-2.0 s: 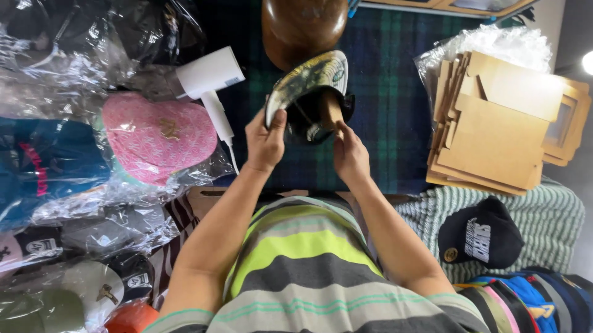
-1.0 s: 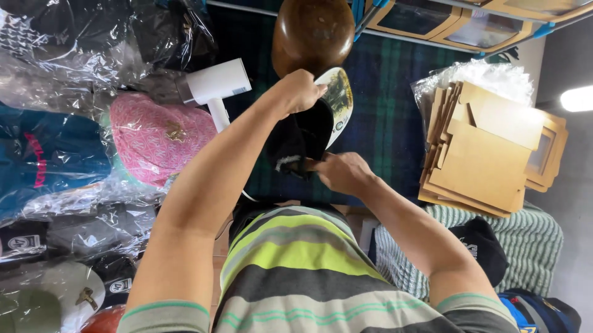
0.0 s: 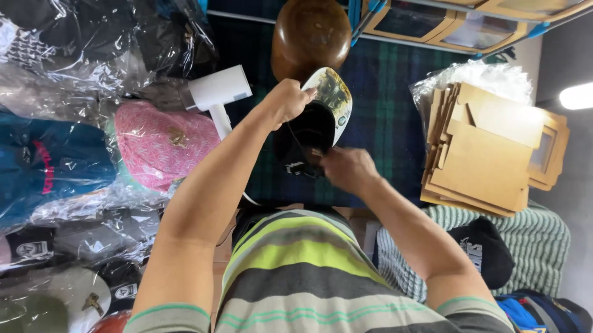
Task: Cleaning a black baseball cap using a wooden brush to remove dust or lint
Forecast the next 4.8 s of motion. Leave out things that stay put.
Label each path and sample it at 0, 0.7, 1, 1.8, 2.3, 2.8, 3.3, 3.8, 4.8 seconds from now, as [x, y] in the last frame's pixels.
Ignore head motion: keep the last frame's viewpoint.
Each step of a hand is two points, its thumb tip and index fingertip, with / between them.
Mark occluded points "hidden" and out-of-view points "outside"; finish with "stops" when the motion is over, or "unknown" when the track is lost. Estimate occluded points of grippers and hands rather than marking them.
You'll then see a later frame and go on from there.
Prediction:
black baseball cap with patterned under-brim: [310, 125] [307, 129] [312, 117] [302, 112] [308, 112] [317, 114] [280, 107] [315, 133] [288, 127]
wooden brush: [317, 155] [326, 132] [318, 166] [348, 124] [341, 124] [335, 143] [372, 143] [301, 131] [372, 125]
left hand: [318, 92]/[303, 91] [311, 97]/[293, 94] [295, 92]/[291, 101] [266, 134]/[269, 131] [272, 120]/[278, 126] [289, 108]/[290, 121] [249, 114]/[253, 109] [282, 151]/[276, 141] [247, 147]/[237, 139]
right hand: [327, 166]/[329, 164] [325, 146]/[321, 140] [315, 177]/[326, 173] [332, 148]/[338, 143] [333, 149]/[331, 140] [339, 159]/[339, 161] [374, 169]/[379, 158] [305, 151]/[305, 139] [367, 143]/[372, 139]

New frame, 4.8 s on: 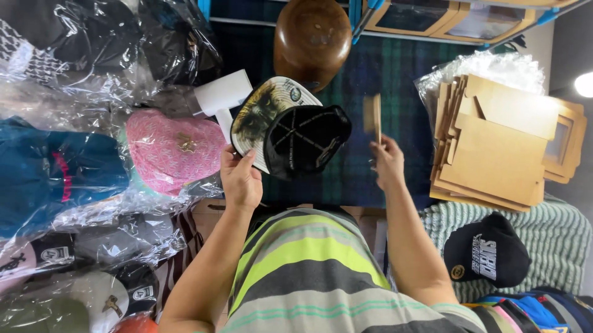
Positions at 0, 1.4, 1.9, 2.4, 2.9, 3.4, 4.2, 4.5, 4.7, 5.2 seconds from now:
black baseball cap with patterned under-brim: [292, 130] [302, 137] [305, 135] [306, 136] [315, 39] [316, 74] [309, 124] [308, 124] [309, 125] [310, 114]
wooden brush: [374, 125] [365, 137] stops
rounded wooden hat block: [312, 43] [312, 43] [312, 43] [312, 43] hidden hidden [306, 74] [308, 74] [310, 73] hidden
left hand: [252, 151]/[242, 144] [268, 138]/[263, 136] [269, 110]/[270, 123] [274, 119]/[272, 113] [279, 9]/[275, 8] [273, 33]/[282, 43] [272, 81]/[278, 78] [275, 81]/[276, 84] [277, 75]/[274, 85] [283, 69]/[286, 62]
right hand: [372, 142]/[377, 137] [348, 127]/[345, 120] [344, 108]/[338, 115] [342, 116]/[343, 111] [354, 5]/[351, 11] [348, 66]/[347, 64] [339, 87]/[336, 77] [342, 93]/[339, 85] [341, 92]/[339, 87] [343, 79]/[339, 73]

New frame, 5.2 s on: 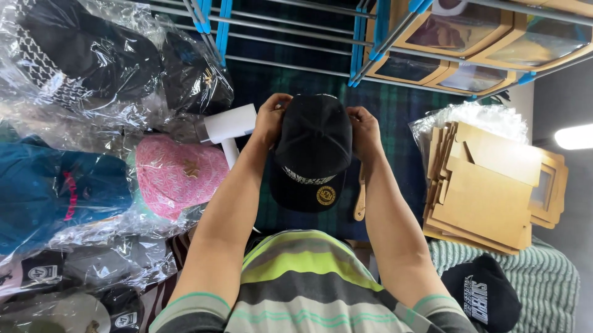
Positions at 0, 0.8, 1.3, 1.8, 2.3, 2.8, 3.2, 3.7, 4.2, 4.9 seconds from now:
black baseball cap with patterned under-brim: [312, 148] [313, 150] [315, 149] [314, 150] [310, 156] [309, 155] [309, 160] [307, 156] stops
wooden brush: [361, 192] [361, 192] [361, 192] [361, 192] [361, 192] [361, 192] [361, 192] [361, 192] [361, 192] [308, 174]
left hand: [290, 106]/[294, 100] [288, 108]/[297, 100] [287, 109]/[296, 97] [295, 104]/[296, 98] [281, 122]/[289, 115] [277, 168]/[273, 161] [305, 119]/[303, 107] [288, 119]/[293, 116] [263, 163]/[257, 155] [280, 194]/[278, 188]
right hand: [345, 119]/[341, 114] [339, 116]/[335, 112] [347, 114]/[345, 104] [343, 109]/[340, 102] [347, 121]/[340, 122] [332, 179]/[336, 171] [327, 125]/[327, 111] [322, 115]/[319, 116] [369, 164]/[376, 169] [331, 192]/[323, 180]

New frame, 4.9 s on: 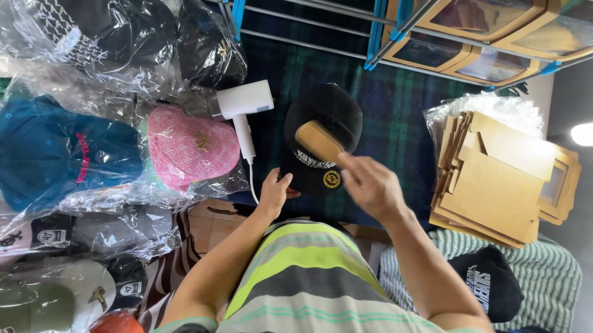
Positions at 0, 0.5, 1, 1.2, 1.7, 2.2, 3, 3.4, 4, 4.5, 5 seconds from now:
wooden brush: [326, 146] [382, 88] [385, 105] [333, 127] [370, 140] [381, 147] [375, 148] [376, 114] [367, 95] [375, 146] [364, 120]
left hand: [288, 174]/[286, 168] [283, 154]/[267, 143] [302, 104]/[292, 91] [300, 93]/[303, 85] [308, 98]/[308, 84] [312, 96]/[312, 85] [305, 141]/[289, 116] [307, 144]/[288, 118] [307, 149]/[287, 124] [278, 161]/[279, 156] [314, 158]/[312, 140]
right hand: [344, 169]/[338, 156] [377, 107]/[379, 108] [378, 125]/[386, 116] [338, 148]/[346, 123] [363, 158]/[363, 151] [374, 174]/[386, 156] [373, 174]/[378, 162] [376, 131]/[375, 124] [373, 117]/[370, 111] [374, 167]/[374, 159] [351, 155]/[366, 145]

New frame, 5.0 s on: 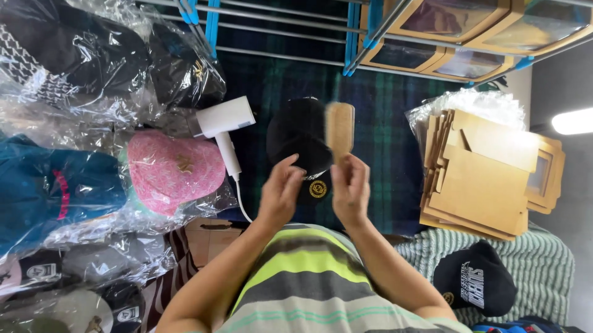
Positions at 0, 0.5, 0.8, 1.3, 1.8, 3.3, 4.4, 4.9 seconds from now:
wooden brush: [340, 139] [315, 130] [333, 113] [331, 99] [275, 95] [289, 136] [245, 168] [256, 173]
left hand: [298, 175]/[294, 157] [302, 142]/[305, 116] [313, 119]/[320, 101] [321, 97]/[317, 97] [259, 108]/[257, 97] [276, 157]/[271, 134] [247, 188]/[240, 173] [255, 186]/[248, 175]
right hand: [335, 168]/[349, 157] [315, 160]/[315, 148] [308, 154]/[307, 146] [309, 153]/[307, 147] [311, 151]/[308, 145] [323, 118]/[326, 103] [327, 115]/[329, 104] [327, 113]/[329, 102]

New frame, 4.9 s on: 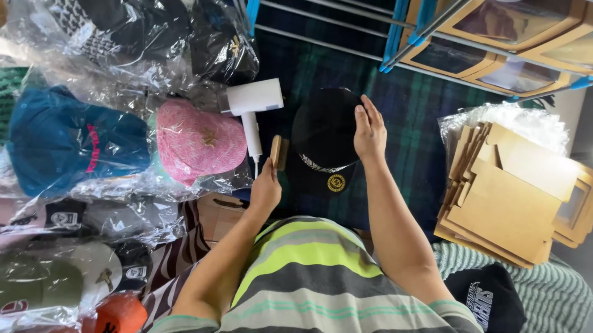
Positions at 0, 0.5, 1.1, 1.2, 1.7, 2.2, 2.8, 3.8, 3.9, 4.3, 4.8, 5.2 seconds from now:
wooden brush: [277, 157] [312, 133] [293, 116] [333, 119] [289, 132] [284, 140] [293, 148] [288, 94] [293, 81] [342, 107] [368, 99] [351, 136]
left hand: [274, 170]/[269, 158] [298, 159]/[297, 137] [281, 144]/[279, 122] [312, 140]/[318, 118] [285, 155]/[280, 136] [278, 164]/[274, 146] [286, 173]/[282, 153] [277, 109]/[278, 92] [293, 106]/[281, 84] [319, 129]/[308, 112] [327, 144]/[304, 114] [311, 141]/[305, 116]
right hand: [360, 106]/[363, 96] [359, 107]/[363, 97] [363, 110]/[370, 99] [361, 120]/[367, 110] [355, 126]/[364, 111] [354, 127]/[361, 114] [353, 128]/[360, 114] [353, 127]/[364, 112] [343, 135]/[351, 120] [351, 140]/[358, 121] [383, 105]/[382, 115] [361, 165]/[363, 159]

